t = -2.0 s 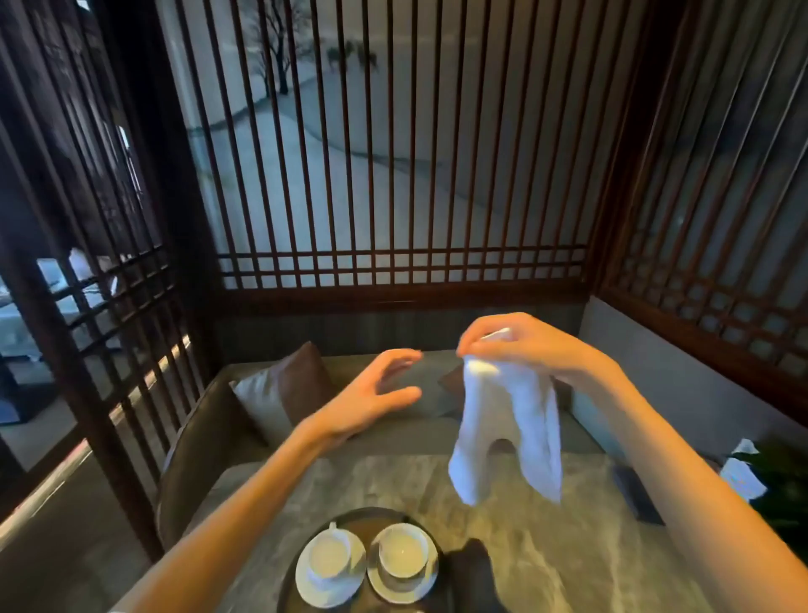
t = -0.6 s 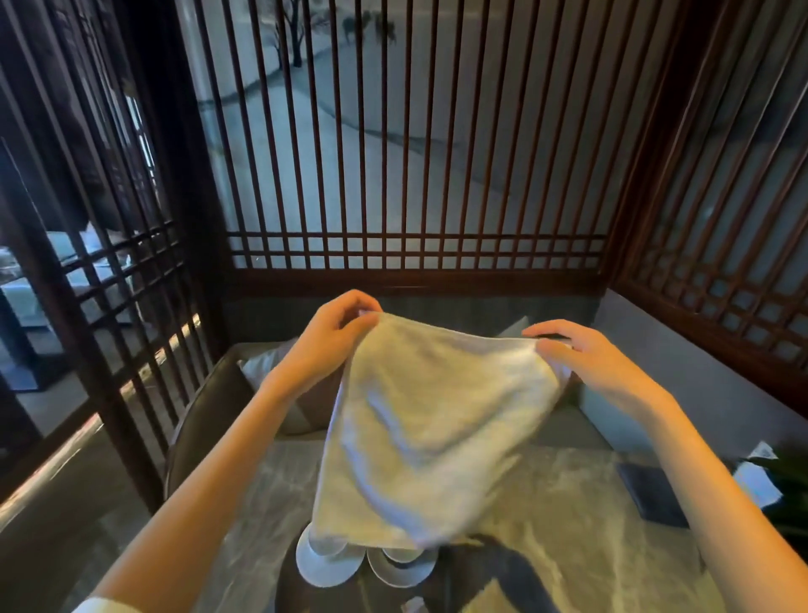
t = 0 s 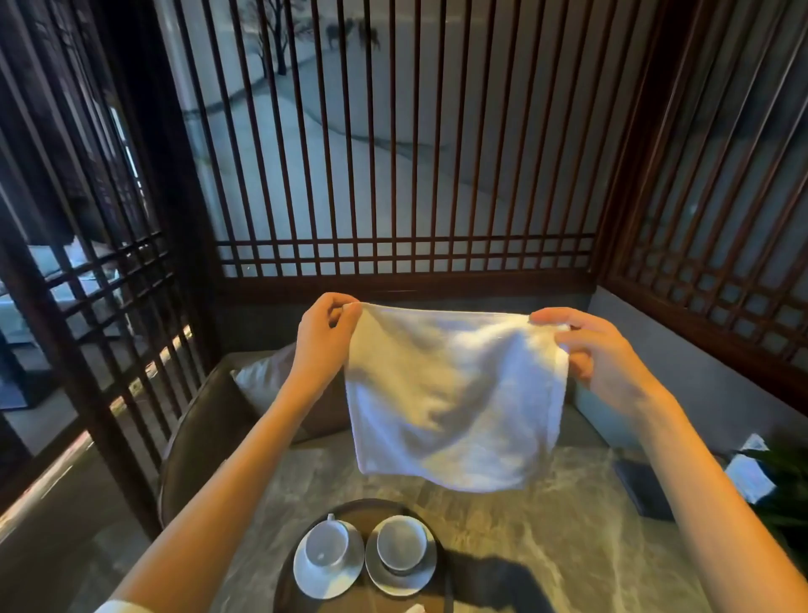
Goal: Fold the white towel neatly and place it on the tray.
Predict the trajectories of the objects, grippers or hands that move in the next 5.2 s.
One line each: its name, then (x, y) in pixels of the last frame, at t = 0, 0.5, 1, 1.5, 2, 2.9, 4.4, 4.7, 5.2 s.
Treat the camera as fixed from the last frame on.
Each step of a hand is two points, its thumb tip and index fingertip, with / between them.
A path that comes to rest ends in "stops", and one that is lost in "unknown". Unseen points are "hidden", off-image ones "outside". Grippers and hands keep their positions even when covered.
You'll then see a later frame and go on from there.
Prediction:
white towel: (454, 396) (435, 432) (464, 468) (434, 463) (451, 420) (432, 402) (455, 372) (445, 394) (445, 428)
left hand: (355, 302)/(361, 301) (414, 341)/(425, 344) (440, 350)/(463, 346) (444, 369)/(454, 344) (401, 341)/(416, 330) (424, 387)/(425, 357) (343, 319)/(353, 335) (352, 349)/(360, 357) (366, 360)/(379, 360)
right hand: (551, 341)/(530, 324) (466, 370)/(455, 363) (438, 363)/(453, 352) (444, 363)/(453, 358) (496, 339)/(489, 325) (431, 287)/(431, 284) (568, 309)/(561, 318) (533, 332)/(523, 326) (520, 372)/(505, 364)

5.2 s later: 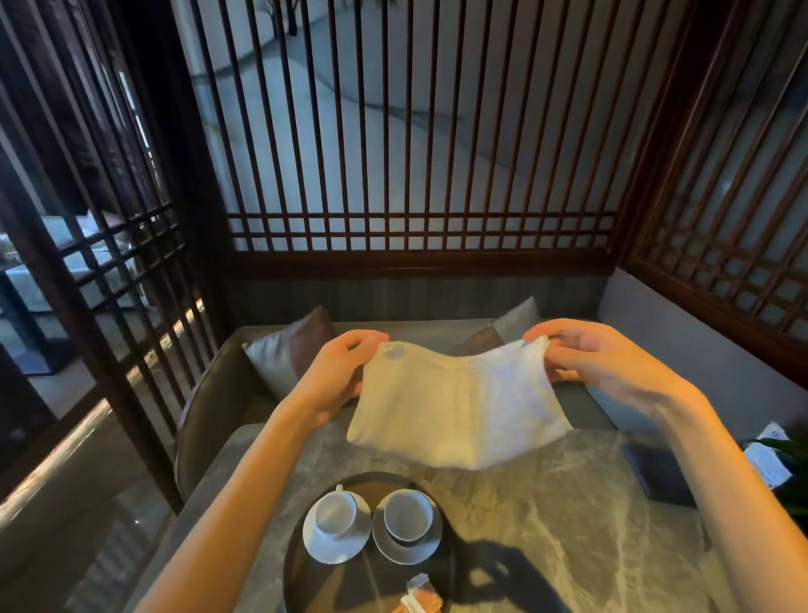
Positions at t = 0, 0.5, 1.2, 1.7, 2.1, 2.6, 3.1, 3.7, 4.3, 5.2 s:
white towel: (457, 407) (462, 420) (475, 436) (469, 426) (467, 434) (458, 450) (417, 422) (448, 397) (437, 422) (452, 442)
left hand: (376, 335)/(390, 336) (445, 348)/(458, 343) (465, 358)/(474, 351) (451, 360)/(462, 328) (455, 356)/(477, 355) (454, 387)/(463, 360) (405, 368)/(417, 349) (395, 347)/(403, 342) (373, 386)/(414, 401) (412, 442)/(420, 412)
right hand: (537, 352)/(521, 344) (478, 350)/(460, 346) (468, 368)/(461, 356) (456, 363)/(455, 354) (450, 368)/(455, 359) (468, 376)/(459, 370) (482, 431)/(467, 414) (497, 329)/(497, 311) (476, 363)/(459, 380) (492, 451)/(472, 426)

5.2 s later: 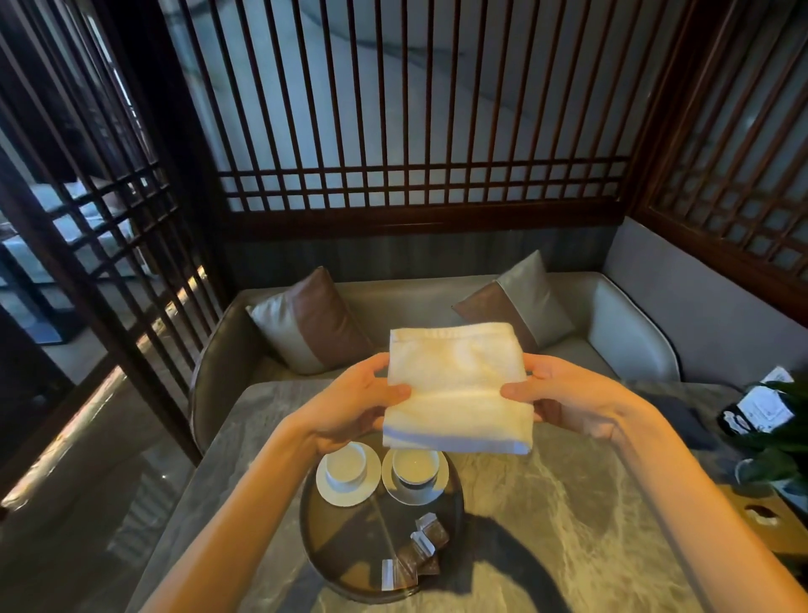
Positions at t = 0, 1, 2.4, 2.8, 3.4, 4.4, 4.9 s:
white towel: (457, 388) (466, 379) (442, 379) (427, 407) (376, 446) (380, 473) (357, 532)
left hand: (416, 388)/(425, 361) (417, 366)/(434, 375) (383, 389)/(397, 351) (396, 395)/(394, 382) (346, 436)/(346, 407) (332, 446)/(345, 450) (316, 515)/(328, 512)
right hand: (498, 395)/(476, 372) (513, 371)/(508, 359) (494, 390)/(473, 377) (472, 423)/(454, 398) (413, 414)/(408, 421) (412, 423)/(406, 445) (385, 493)/(378, 503)

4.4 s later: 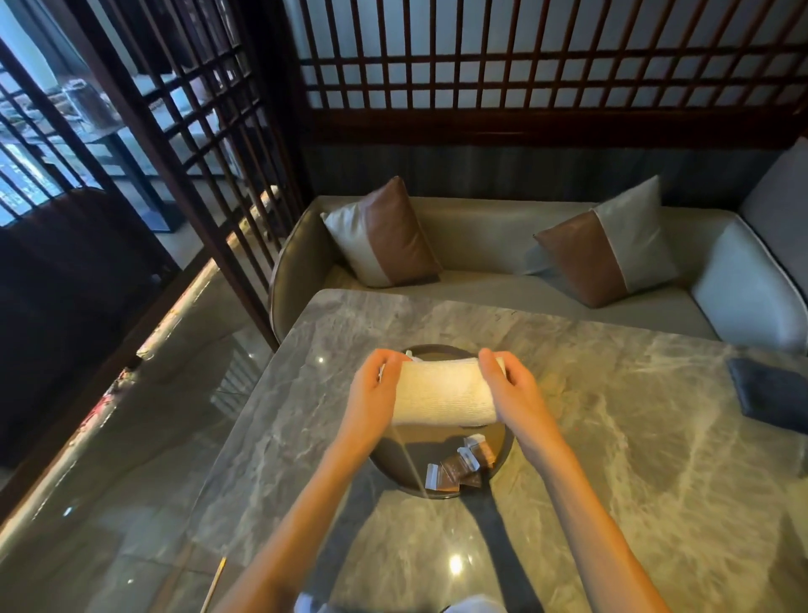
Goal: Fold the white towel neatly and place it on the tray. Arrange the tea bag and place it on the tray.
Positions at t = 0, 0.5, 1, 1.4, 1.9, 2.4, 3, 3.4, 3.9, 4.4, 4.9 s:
white towel: (442, 392) (409, 433) (396, 418) (401, 423) (401, 420) (399, 426) (390, 424) stops
bunch of orange and white tea bags: (461, 465) (461, 465) (461, 465) (461, 465) (461, 465) (461, 465) (461, 465) (459, 460) (452, 473) (455, 474) (452, 436)
left hand: (397, 357)/(409, 364) (375, 415)/(386, 414) (374, 407)/(382, 407) (379, 412)/(386, 413) (386, 445)/(389, 418) (385, 454)/(386, 420) (397, 435)/(398, 435) (442, 459)/(427, 471) (444, 474)/(430, 472) (453, 476)/(436, 471) (453, 440)/(460, 428)
right hand: (483, 350)/(472, 369) (442, 409)/(433, 416) (429, 414)/(428, 417) (432, 418)/(433, 422) (416, 439)/(425, 416) (411, 453)/(428, 428) (484, 434)/(479, 428) (460, 452)/(483, 438) (458, 477)/(468, 453) (454, 480)/(460, 467) (444, 439)/(444, 426)

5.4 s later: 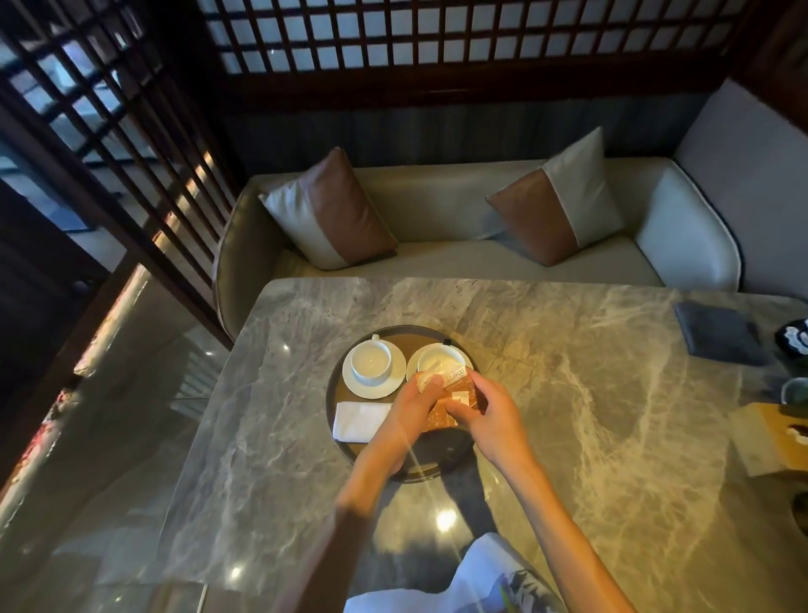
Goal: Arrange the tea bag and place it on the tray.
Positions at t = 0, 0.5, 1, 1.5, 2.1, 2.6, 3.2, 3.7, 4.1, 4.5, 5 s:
bunch of orange and white tea bags: (446, 397) (466, 381) (475, 375) (458, 397) (468, 433) (457, 449) (461, 435) (453, 429) (461, 421) (465, 429) (454, 413)
left hand: (441, 374)/(456, 373) (442, 359)/(458, 372) (449, 384)/(448, 357) (453, 363)/(458, 354) (492, 414)/(495, 407) (480, 428)/(488, 427) (457, 401)/(474, 393) (448, 372)/(466, 361) (449, 399)/(466, 386) (461, 395)/(480, 401) (467, 418)/(468, 387)
right hand: (446, 403)/(457, 369) (468, 386)/(470, 362) (480, 377)/(478, 355) (466, 392)/(476, 357) (469, 395)/(462, 356) (435, 463)/(438, 373) (438, 452)/(448, 360) (429, 448)/(448, 356) (438, 438)/(458, 352) (435, 443)/(454, 350) (443, 454)/(449, 359)

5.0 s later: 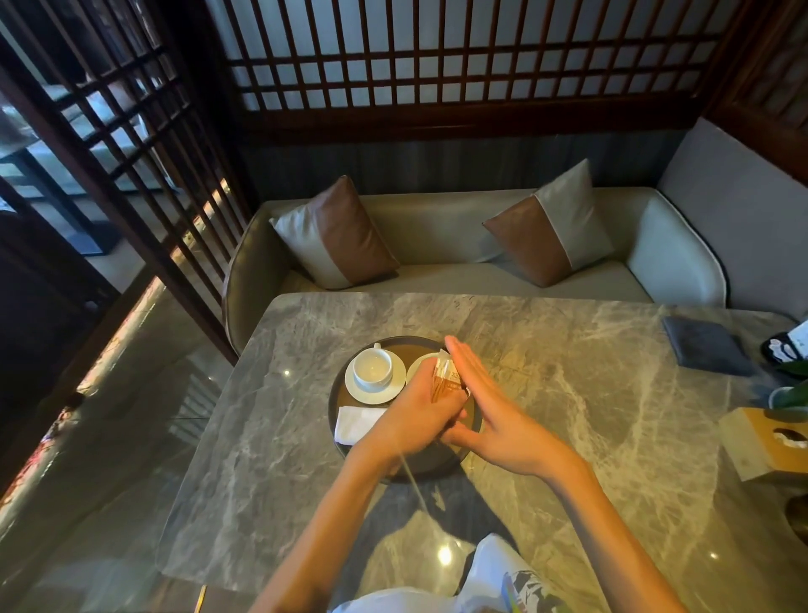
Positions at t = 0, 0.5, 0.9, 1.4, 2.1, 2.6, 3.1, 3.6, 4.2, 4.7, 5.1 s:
bunch of orange and white tea bags: (447, 378) (452, 375) (447, 377) (447, 398) (441, 404) (443, 427) (440, 436) stops
left hand: (460, 396)/(462, 371) (461, 397)/(438, 315) (466, 399)/(439, 324) (462, 430)/(461, 366) (426, 402)/(434, 395) (433, 424)/(433, 428) (428, 432)/(434, 438) (426, 429)/(428, 433) (440, 430)/(428, 430) (325, 428)/(324, 433) (335, 440)/(344, 432)
right hand: (438, 429)/(444, 341) (445, 374)/(441, 344) (433, 383)/(433, 361) (456, 400)/(440, 383) (456, 411)/(450, 401) (456, 434)/(452, 427) (449, 432)/(449, 435) (449, 427)/(451, 429) (454, 426)/(457, 426) (473, 439)/(475, 438) (469, 443)/(474, 441)

